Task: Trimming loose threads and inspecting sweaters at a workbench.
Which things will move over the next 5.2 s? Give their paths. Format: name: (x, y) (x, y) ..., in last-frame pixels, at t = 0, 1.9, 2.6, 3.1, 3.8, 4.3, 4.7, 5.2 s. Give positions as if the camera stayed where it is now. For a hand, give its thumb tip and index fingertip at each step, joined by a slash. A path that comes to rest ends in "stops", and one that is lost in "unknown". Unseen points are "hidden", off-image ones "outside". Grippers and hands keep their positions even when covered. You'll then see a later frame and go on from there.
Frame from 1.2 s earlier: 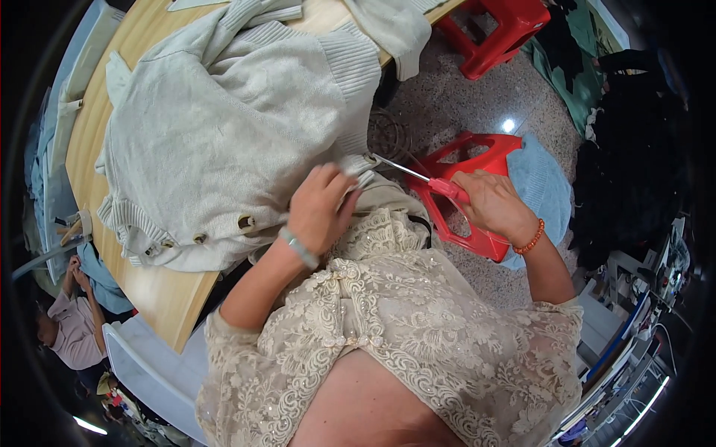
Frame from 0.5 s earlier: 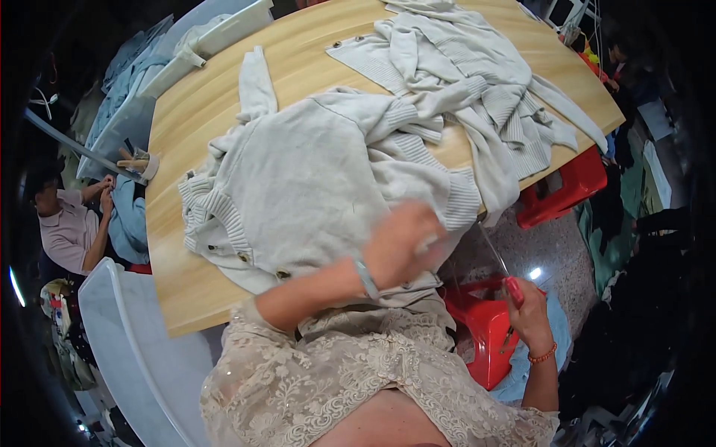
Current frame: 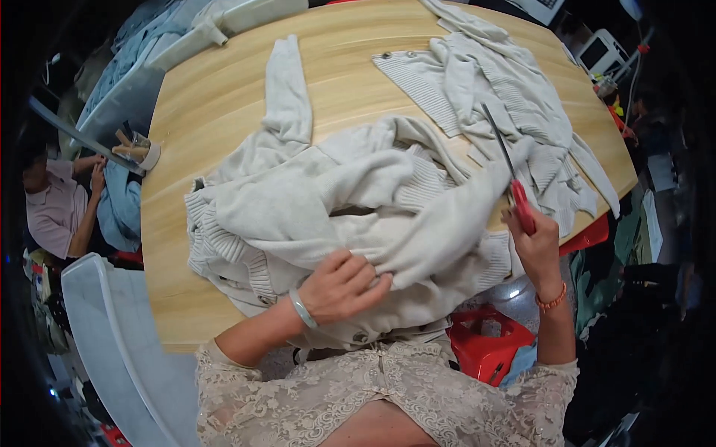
red air blow gun with metal nozzle: (519, 199) (462, 157) (516, 130) (506, 130) (458, 200) (411, 115) (443, 110) (457, 127)
off-white buttoned knit cardigan: (347, 229) (343, 256) (343, 256) (343, 256) (343, 256) hidden hidden hidden
off-white buttoned knit cardigan: (498, 101) (437, 143) (394, 154) (300, 136) (331, 193) (321, 209) (330, 210) (321, 210)
left hand: (366, 287)/(384, 272) (395, 140)/(402, 139) (417, 65)/(405, 66) (84, 143)/(105, 115) (237, 238)/(238, 212) (149, 183)/(144, 177) (212, 260)/(203, 236) (189, 260)/(186, 243)
right hand: (505, 215)/(511, 213) (483, 197)/(486, 191) (504, 158)/(520, 147) (499, 168)/(504, 141) (474, 239)/(466, 224) (406, 137)/(417, 149) (442, 142)/(442, 141) (457, 151)/(466, 151)

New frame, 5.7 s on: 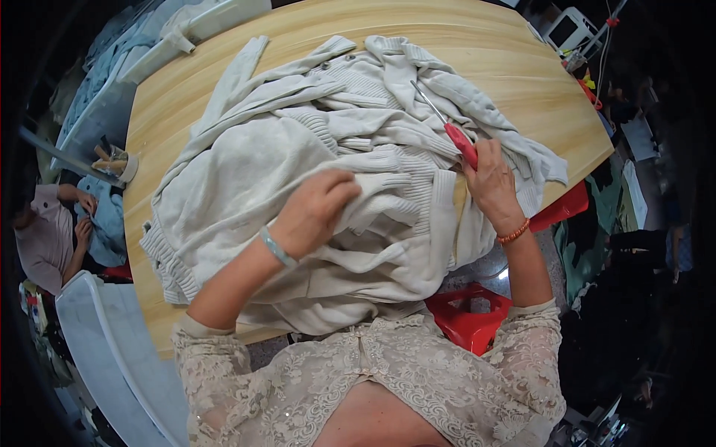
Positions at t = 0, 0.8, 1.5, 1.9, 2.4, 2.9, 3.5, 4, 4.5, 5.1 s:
red air blow gun with metal nozzle: (459, 140) (431, 204) (460, 194) (377, 230) (272, 274) (352, 62) (298, 84) (382, 97) (364, 107) (455, 155)
off-white buttoned knit cardigan: (296, 201) (282, 199) (266, 209) (267, 216) (277, 207) (282, 187) (274, 186) (274, 180) (276, 179) (278, 207)
left hand: (341, 203)/(355, 188) (387, 181)/(384, 152) (387, 181)/(380, 153) (253, 238)/(231, 203) (182, 293)/(177, 279) (190, 178)/(190, 171) (213, 239)/(202, 208) (177, 271)/(174, 255) (173, 277)/(173, 265) (234, 291)/(230, 280)
right hand: (465, 155)/(477, 150) (441, 219)/(444, 203) (462, 217)/(464, 195) (392, 248)/(387, 228) (295, 279)/(295, 260) (354, 84)/(366, 91) (320, 104)/(320, 95) (388, 127)/(386, 125) (388, 134)/(380, 116) (453, 179)/(461, 162)

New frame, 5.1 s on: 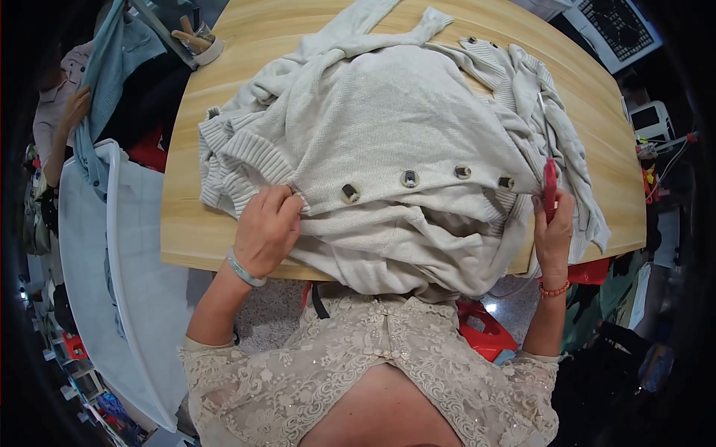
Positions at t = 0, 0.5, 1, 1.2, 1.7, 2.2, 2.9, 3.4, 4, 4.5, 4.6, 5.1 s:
red air blow gun with metal nozzle: (549, 181) (435, 259) (420, 248) (424, 244) (415, 251) (473, 256) (492, 259) (510, 262) (519, 260) (564, 217) (550, 213) (556, 204)
off-white buttoned knit cardigan: (386, 151) (384, 149) (417, 136) (415, 136) (411, 135) (422, 139) (449, 129) (462, 138) (468, 137) (497, 159) stops
off-white buttoned knit cardigan: (537, 117) (537, 117) (537, 117) (537, 117) (537, 117) (537, 117) (537, 117) (537, 117) (537, 117) (537, 117) (557, 154) (558, 149)
left hand: (292, 217)/(298, 203) (299, 214)/(293, 202) (332, 204)/(336, 174) (319, 194)/(317, 184) (317, 192)/(318, 185) (396, 188)/(401, 173) (435, 184)/(440, 171) (470, 187)/(475, 176) (489, 182)/(494, 170) (528, 116)/(521, 100) (533, 102)/(527, 82) (539, 58)/(537, 48)
right hand: (539, 200)/(551, 189) (445, 274)/(447, 258) (441, 266)/(437, 245) (443, 268)/(449, 256) (435, 271)/(439, 260) (483, 273)/(484, 250) (499, 278)/(501, 262) (514, 280)/(518, 263) (519, 274)/(526, 263) (555, 223)/(560, 231) (541, 228)/(551, 229) (551, 218)/(562, 215)

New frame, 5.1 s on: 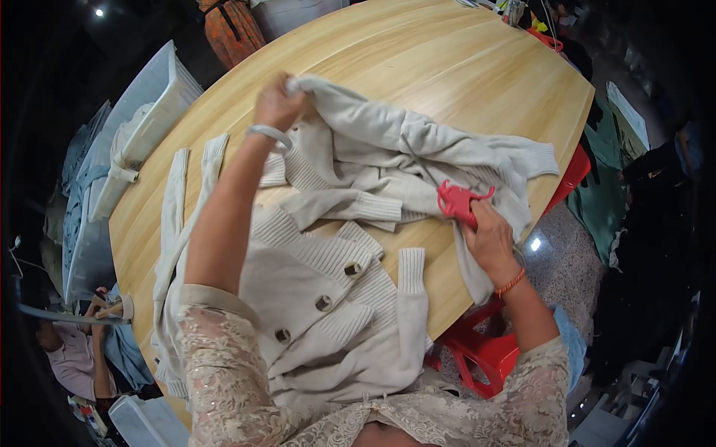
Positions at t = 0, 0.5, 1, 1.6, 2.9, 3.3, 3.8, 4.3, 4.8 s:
red air blow gun with metal nozzle: (454, 201) (486, 119) (380, 209) (394, 119) (198, 351) (252, 165) (367, 219) (335, 316) (259, 370)
off-white buttoned knit cardigan: (403, 151) (186, 198) (251, 228) (228, 179) (236, 275) (203, 284) (245, 265) (226, 279) (229, 278)
right hand: (461, 220)/(471, 205) (485, 154)/(493, 137) (381, 252)/(393, 220) (404, 155)/(388, 139) (234, 374)/(220, 353) (299, 204)/(288, 184) (387, 261)/(387, 219) (353, 326)/(333, 305) (283, 379)/(267, 361)

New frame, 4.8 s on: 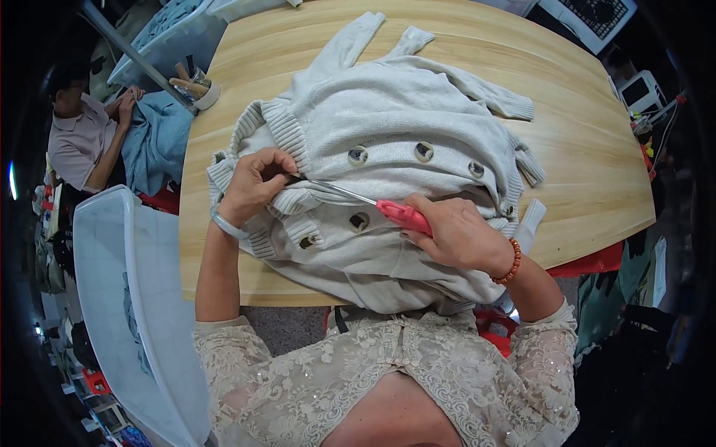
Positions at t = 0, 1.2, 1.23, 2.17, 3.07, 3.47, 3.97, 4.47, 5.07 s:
red air blow gun with metal nozzle: (396, 212) (500, 220) (502, 220) (507, 255) (537, 272) (556, 266) (470, 222) (440, 136) (542, 118)
off-white buttoned knit cardigan: (386, 129) (407, 125) (407, 125) (449, 132) (432, 128) (399, 130) (395, 132) (392, 126) (457, 151)
left hand: (285, 179)/(291, 172) (405, 166)/(404, 141) (410, 166)/(411, 139) (447, 183)/(451, 171) (493, 211)/(495, 202) (503, 233)/(510, 221) (298, 224)/(314, 208) (307, 192)/(323, 177) (215, 233)/(201, 203)
right hand: (417, 232)/(415, 207) (501, 241)/(494, 217) (506, 240)/(499, 216) (510, 273)/(513, 258) (537, 286)/(541, 277) (551, 268)/(555, 255) (473, 243)/(487, 238) (446, 174)/(448, 151) (538, 165)/(550, 145)

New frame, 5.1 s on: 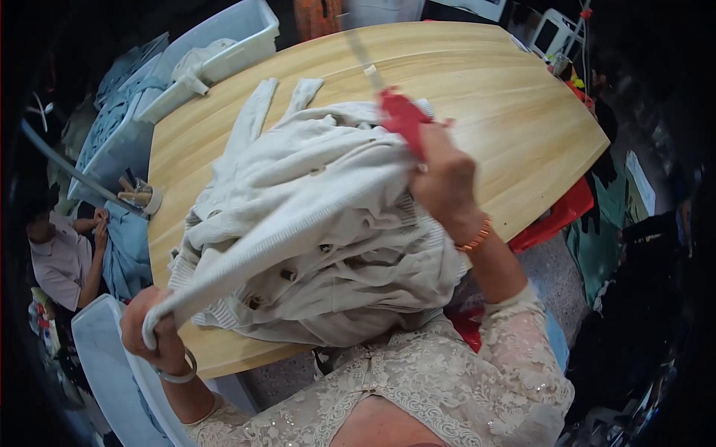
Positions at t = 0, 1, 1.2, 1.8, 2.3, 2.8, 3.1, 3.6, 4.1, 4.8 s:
red air blow gun with metal nozzle: (402, 115) (477, 161) (486, 195) (346, 227) (484, 208) (361, 227) (257, 257) (315, 269) (344, 268) (478, 304)
off-white buttoned knit cardigan: (313, 190) (303, 200) (306, 203) (299, 204) (293, 210) (288, 213) (285, 207) (296, 206) (330, 198) (307, 185)
left hand: (167, 312)/(155, 294) (403, 223)/(407, 184) (407, 223)/(409, 190) (405, 217)/(412, 187) (405, 214)/(394, 176) (281, 244)/(242, 218) (228, 262)/(195, 249) (220, 266)/(190, 243) (273, 254)/(252, 217) (252, 229)/(235, 202)
right hand: (420, 159)/(418, 136) (480, 176)/(481, 159) (494, 207)/(495, 193) (372, 235)/(366, 215) (490, 225)/(492, 209) (379, 242)/(371, 221) (280, 267)/(280, 248) (339, 273)/(326, 256) (374, 280)/(375, 267) (481, 312)/(489, 294)

